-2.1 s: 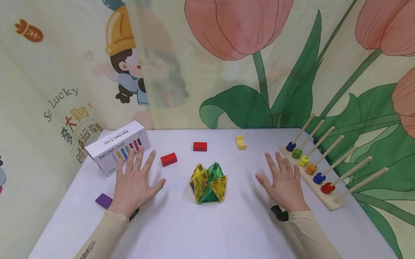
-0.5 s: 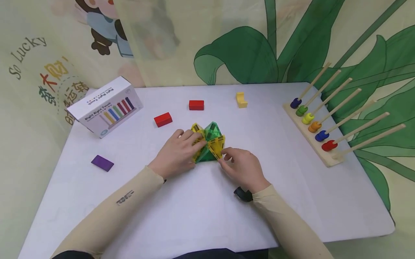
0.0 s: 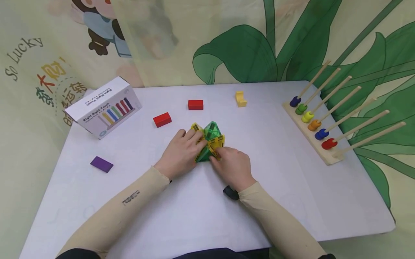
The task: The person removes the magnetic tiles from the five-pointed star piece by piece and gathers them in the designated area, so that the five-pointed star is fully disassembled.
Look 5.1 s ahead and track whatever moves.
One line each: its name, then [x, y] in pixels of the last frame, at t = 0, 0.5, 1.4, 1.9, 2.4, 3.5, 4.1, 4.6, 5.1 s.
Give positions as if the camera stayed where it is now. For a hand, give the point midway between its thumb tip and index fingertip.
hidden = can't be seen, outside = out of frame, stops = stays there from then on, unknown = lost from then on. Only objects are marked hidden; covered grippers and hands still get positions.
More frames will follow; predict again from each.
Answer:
yellow triangular magnetic tile: [217, 144] [217, 144] [227, 156] [264, 143] stops
green triangular magnetic tile: [204, 154] [204, 154] [204, 154] [204, 154] [204, 154] [193, 199] stops
right hand: [212, 157] [213, 155] [231, 163] [270, 149] [214, 159] [200, 186] [205, 153] [205, 152] [207, 161]

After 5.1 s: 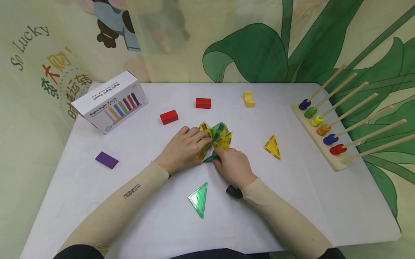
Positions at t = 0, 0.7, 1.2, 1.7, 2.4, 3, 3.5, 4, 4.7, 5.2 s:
green triangular magnetic tile: [211, 158] [242, 171] [275, 168] [278, 170] stops
yellow triangular magnetic tile: hidden hidden hidden [202, 149] [202, 146] [211, 150] [214, 148] [213, 148] [213, 147] [219, 145]
purple triangular magnetic tile: hidden hidden hidden hidden hidden [203, 154] [209, 154] stops
yellow triangular magnetic tile: [224, 142] [224, 142] [224, 142] [224, 142] [225, 142] [224, 136] [216, 129] stops
left hand: [205, 150] [205, 152] [201, 149] [193, 132] [199, 135] [197, 141] [194, 145] [195, 146] [202, 145] [202, 147]
right hand: [213, 161] [248, 176] [283, 171] [226, 165] [201, 159] [212, 162] [217, 155] [218, 154] [214, 152] [222, 152]

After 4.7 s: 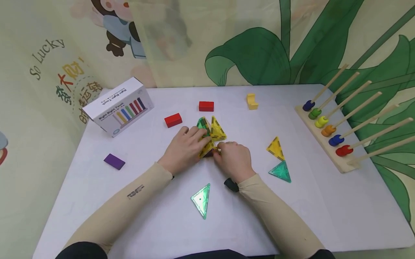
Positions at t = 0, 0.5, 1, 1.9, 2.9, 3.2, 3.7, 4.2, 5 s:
yellow triangular magnetic tile: [215, 148] [221, 146] [251, 147] stops
right hand: [217, 153] [224, 154] [253, 151] [211, 148] [205, 154] [205, 157] [206, 158] [213, 157] [211, 152]

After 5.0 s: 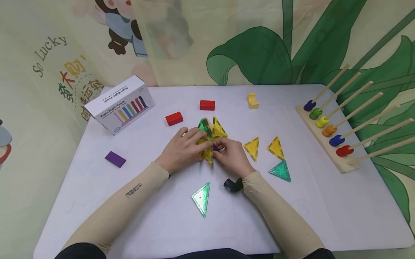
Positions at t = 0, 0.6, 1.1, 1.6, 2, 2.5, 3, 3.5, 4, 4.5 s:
purple triangular magnetic tile: [217, 148] [217, 147] [218, 148] [218, 148] [219, 149] [217, 155] [214, 162] [239, 182] [259, 199] hidden
yellow triangular magnetic tile: [207, 153] [207, 154] [208, 156] [208, 158] [209, 158] [218, 161] [206, 150] [157, 182] [138, 194] [142, 199]
left hand: [207, 151] [206, 150] [208, 148] [208, 149] [209, 148] [213, 152] [203, 158] [153, 186] [135, 185] [197, 140]
right hand: [211, 150] [211, 149] [212, 151] [212, 151] [213, 150] [216, 151] [214, 156] [239, 178] [263, 190] [216, 165]

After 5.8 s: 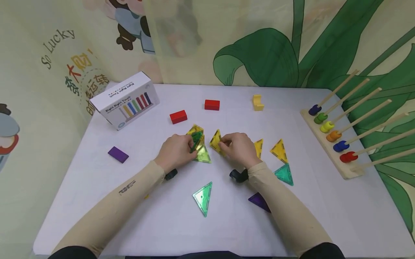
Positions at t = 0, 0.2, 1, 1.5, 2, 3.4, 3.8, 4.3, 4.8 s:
yellow triangular magnetic tile: [217, 142] [220, 141] [238, 129] stops
yellow triangular magnetic tile: hidden hidden hidden hidden hidden [205, 153] [198, 162] [167, 175] [167, 178]
lime green triangular magnetic tile: [203, 155] [203, 155] [203, 155] [201, 156] [201, 155] [209, 167] [207, 168] [227, 172] [231, 172]
yellow triangular magnetic tile: [196, 130] [196, 130] [194, 131] [194, 131] [195, 130] [206, 129] stops
left hand: [192, 152] [192, 151] [192, 153] [193, 152] [193, 151] [202, 154] [192, 155] [163, 163] [194, 135]
right hand: [218, 145] [223, 143] [217, 141] [199, 149] [199, 149] [204, 159] [205, 162] [230, 165] [230, 163]

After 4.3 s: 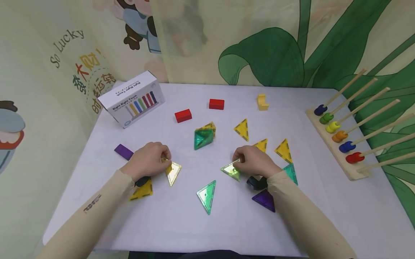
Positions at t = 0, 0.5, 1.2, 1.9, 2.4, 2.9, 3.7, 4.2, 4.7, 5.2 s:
green triangular magnetic tile: [203, 139] [203, 141] [209, 139] [219, 136] [221, 131] stops
green triangular magnetic tile: [206, 134] [205, 135] [206, 153] [205, 150] [201, 151] [199, 152] [201, 153] [204, 153] [203, 154] [202, 148]
yellow triangular magnetic tile: [210, 128] [209, 128] [202, 134] [199, 135] [195, 137] [195, 135] [196, 139] [198, 140] [199, 139] [197, 142]
left hand: [168, 161] [199, 134] [201, 148] [198, 147] [193, 149] [194, 147] [194, 148] stops
right hand: [234, 164] [234, 162] [209, 146] [220, 139] [207, 143] [199, 147] [202, 149] [204, 150] [201, 150] [199, 150]

